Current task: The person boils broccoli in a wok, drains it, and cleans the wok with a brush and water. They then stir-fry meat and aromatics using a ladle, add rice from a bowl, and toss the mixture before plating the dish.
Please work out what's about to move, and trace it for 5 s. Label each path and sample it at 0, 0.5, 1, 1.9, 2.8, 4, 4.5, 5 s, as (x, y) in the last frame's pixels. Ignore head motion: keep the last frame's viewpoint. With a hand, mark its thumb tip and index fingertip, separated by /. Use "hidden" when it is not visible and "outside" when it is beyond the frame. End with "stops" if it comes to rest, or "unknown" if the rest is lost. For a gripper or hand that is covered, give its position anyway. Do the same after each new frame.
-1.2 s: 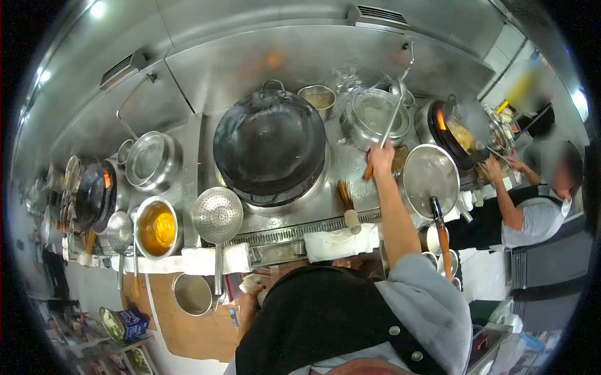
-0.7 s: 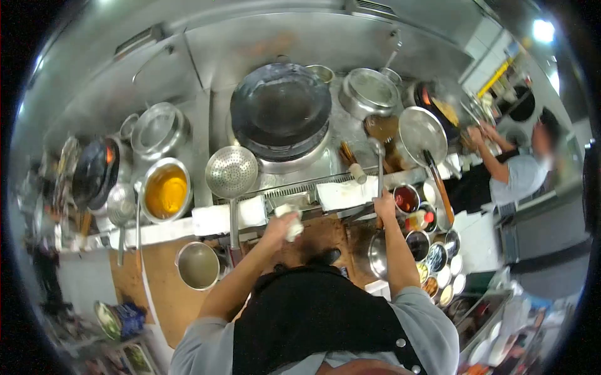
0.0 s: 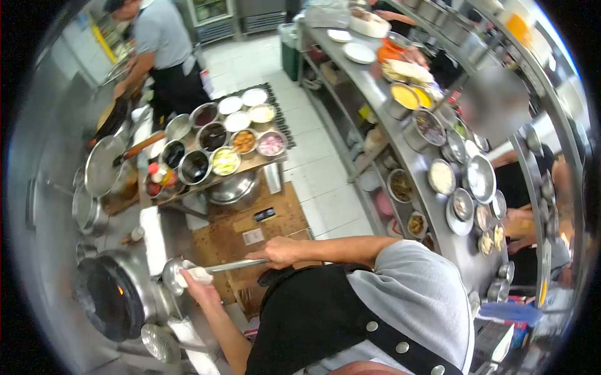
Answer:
steel ladle with wooden handle: (216, 268) (350, 240) (403, 237) (537, 312) (274, 304) (149, 295) (114, 231) (121, 232)
small white cloth: (194, 277) (310, 224) (402, 241) (536, 316) (282, 312) (149, 301) (135, 319) (139, 334)
blue towel: (507, 312) (507, 312) (507, 312) (532, 316) (514, 304) hidden hidden hidden
large black wok: (101, 298) (101, 298) (101, 298) (101, 298) (101, 298) (101, 298) (101, 298) (110, 308)
left hand: (180, 269)/(188, 264) (316, 208)/(306, 197) (413, 236)/(407, 229) (540, 319)/(541, 313) (290, 304)/(277, 297) (138, 296)/(146, 297) (128, 325)/(132, 314) (135, 328)/(136, 328)
right hand: (269, 265)/(247, 256) (398, 265)/(393, 246) (481, 310)/(478, 314) (525, 317)/(530, 318) (371, 296)/(375, 282) (174, 257)/(173, 247) (138, 232)/(139, 227) (133, 241)/(127, 234)

